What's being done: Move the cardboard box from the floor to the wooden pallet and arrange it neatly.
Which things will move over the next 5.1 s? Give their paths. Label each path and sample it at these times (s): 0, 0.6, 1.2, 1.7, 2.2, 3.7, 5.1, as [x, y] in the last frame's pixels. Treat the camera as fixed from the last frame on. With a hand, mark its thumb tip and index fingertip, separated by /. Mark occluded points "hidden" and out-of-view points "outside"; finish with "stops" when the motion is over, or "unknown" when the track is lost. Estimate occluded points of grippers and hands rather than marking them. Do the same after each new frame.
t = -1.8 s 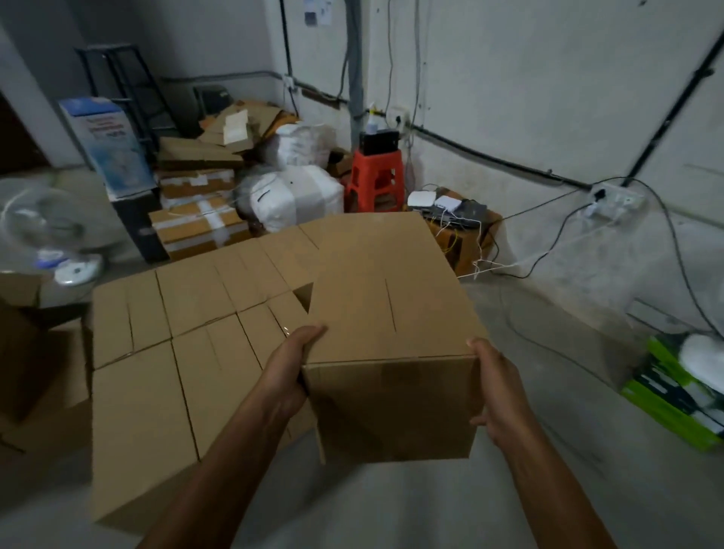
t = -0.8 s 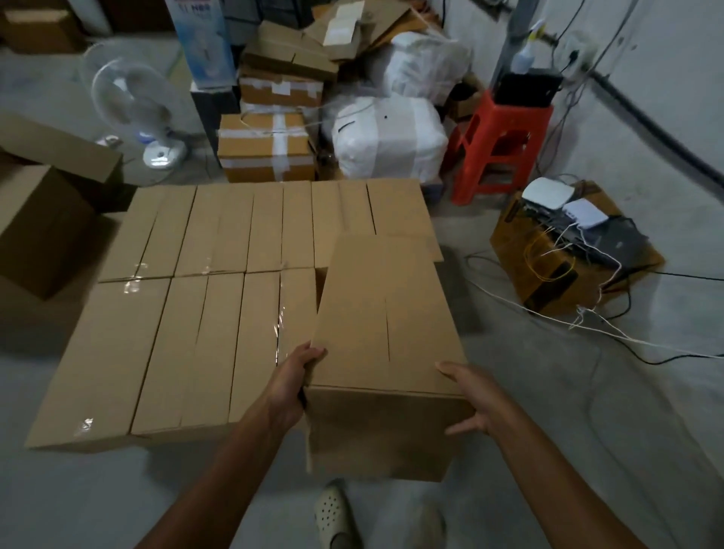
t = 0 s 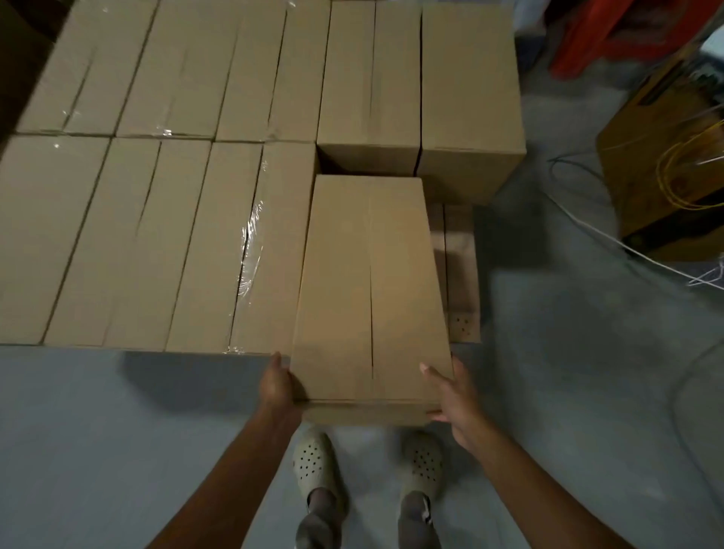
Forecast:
brown cardboard box: [371, 297] [365, 258] [365, 254] [367, 253] [369, 252] [378, 261] [378, 261]
left hand: [283, 352]/[313, 363] [271, 334]/[298, 335] [268, 341]/[301, 346] [333, 376]/[317, 316] [336, 357]/[315, 308] unknown
right hand: [422, 364]/[433, 352] [398, 341]/[412, 332] [395, 336]/[412, 324] [376, 377]/[390, 311] [361, 362]/[384, 312] unknown

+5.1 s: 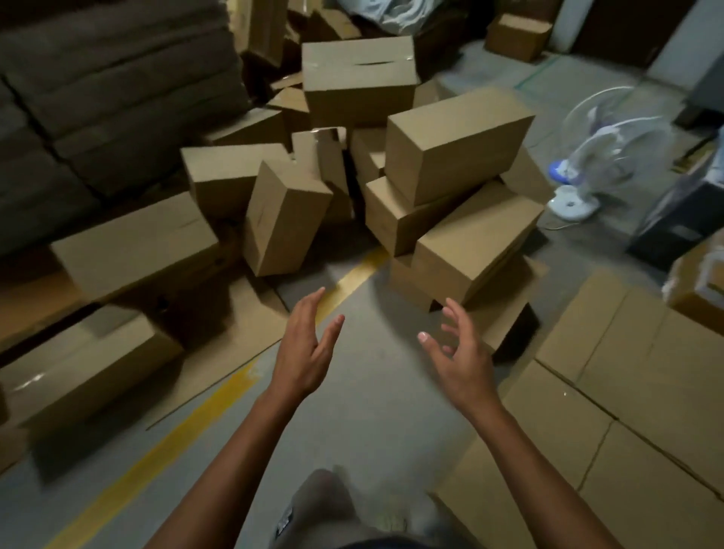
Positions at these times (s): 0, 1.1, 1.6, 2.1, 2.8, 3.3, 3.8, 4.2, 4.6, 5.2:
brown cardboard box: [475, 240] [475, 240] [482, 242] [511, 260] [503, 248] [460, 248] [462, 297] outside outside hidden
left hand: [342, 311]/[326, 285] [436, 181]/[433, 198] [444, 216]/[446, 227] [474, 255]/[465, 251] [496, 183]/[497, 192] [463, 132]/[463, 147] [445, 173]/[446, 190] [503, 399]/[549, 419] outside unknown
right hand: [424, 331]/[449, 296] [485, 219]/[504, 219] [466, 251]/[479, 256] [500, 263]/[528, 268] [559, 220]/[559, 235] [537, 199]/[530, 227] [478, 297]/[476, 344] outside unknown

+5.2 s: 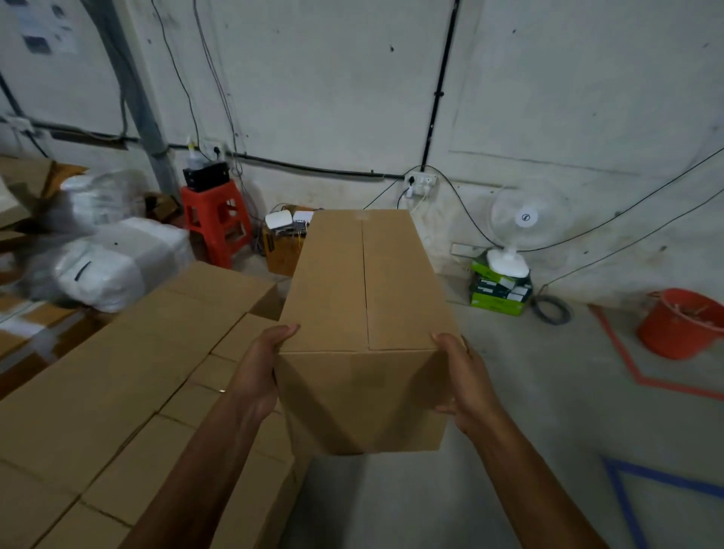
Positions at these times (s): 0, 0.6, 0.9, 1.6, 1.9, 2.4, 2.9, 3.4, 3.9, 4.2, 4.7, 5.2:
brown cardboard box: [365, 328] [387, 245] [383, 232] [343, 235] [351, 250] [342, 284] [335, 311] [316, 307] stops
left hand: [298, 324]/[307, 323] [351, 243]/[357, 247] [358, 227]/[360, 229] [327, 232]/[329, 236] [343, 254]/[340, 262] [357, 307]/[349, 307] [351, 350]/[361, 361] [336, 354]/[333, 350] [337, 346]/[342, 343] [355, 330]/[334, 333] [354, 333]/[332, 335] [351, 306]/[329, 311]
right hand: [438, 330]/[440, 325] [431, 235]/[431, 239] [416, 208]/[414, 214] [361, 213]/[359, 219] [365, 237]/[364, 240] [372, 283]/[366, 284] [378, 311]/[369, 309] [360, 311]/[353, 310] [357, 312]/[349, 310] [367, 319]/[348, 305] [362, 323]/[344, 313] [355, 296]/[339, 288]

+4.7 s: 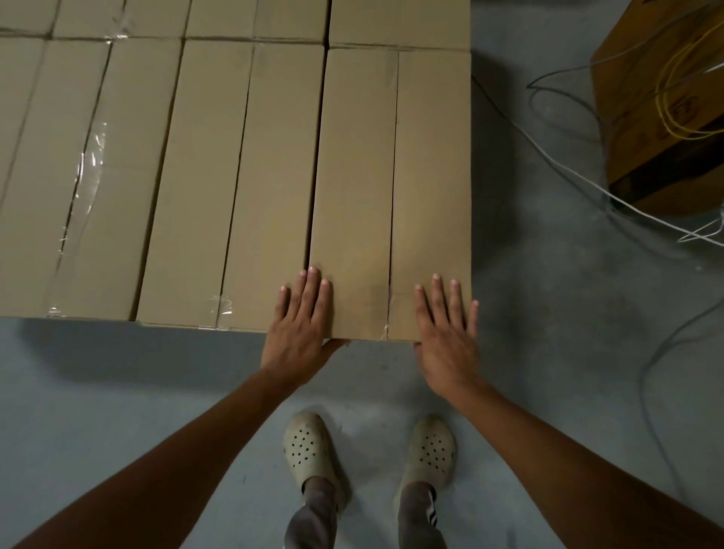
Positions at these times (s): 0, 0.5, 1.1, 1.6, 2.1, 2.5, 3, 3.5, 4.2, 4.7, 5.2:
left hand: [351, 335]/[321, 279] [358, 315]/[311, 242] unknown
right hand: [418, 344]/[422, 283] [427, 314]/[447, 237] unknown

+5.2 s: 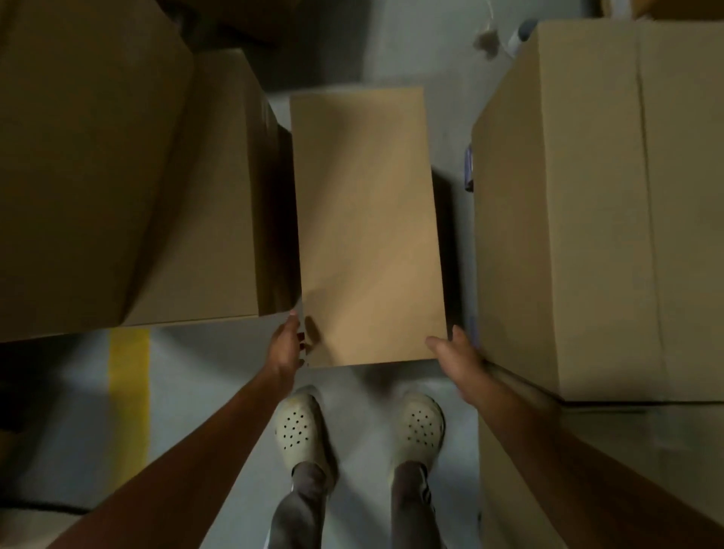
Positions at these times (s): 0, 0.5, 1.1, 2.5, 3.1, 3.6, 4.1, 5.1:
brown cardboard box: [368, 226] [361, 211] [254, 500] hidden hidden hidden hidden outside
left hand: [295, 313]/[310, 323] [281, 285]/[279, 279] unknown
right hand: [425, 338]/[450, 330] [465, 315]/[451, 287] unknown

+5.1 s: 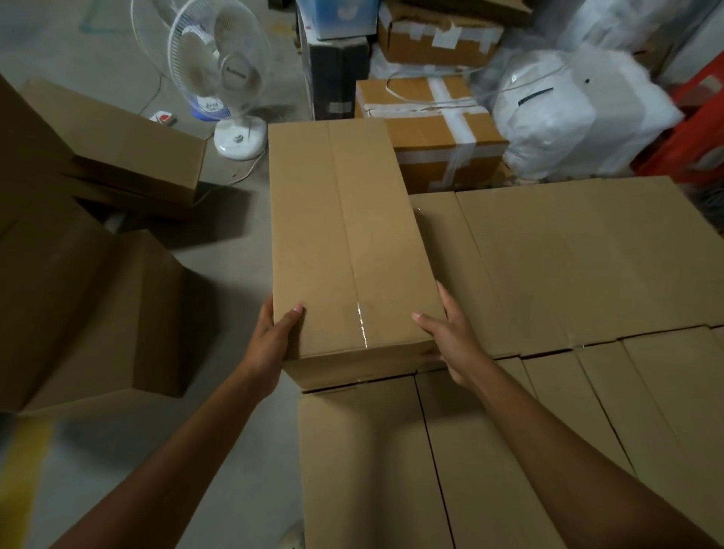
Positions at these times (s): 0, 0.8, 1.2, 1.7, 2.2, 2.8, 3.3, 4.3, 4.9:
brown cardboard box: [25, 158] [25, 158] [25, 158] [25, 158] [25, 158] [25, 158] [25, 158] [25, 158] outside
left hand: [300, 307]/[286, 292] [332, 301]/[313, 261] [337, 304]/[317, 268] [191, 274]/[175, 181] unknown
right hand: [411, 315]/[432, 281] [370, 301]/[386, 253] [373, 304]/[387, 262] [346, 250]/[442, 164] unknown

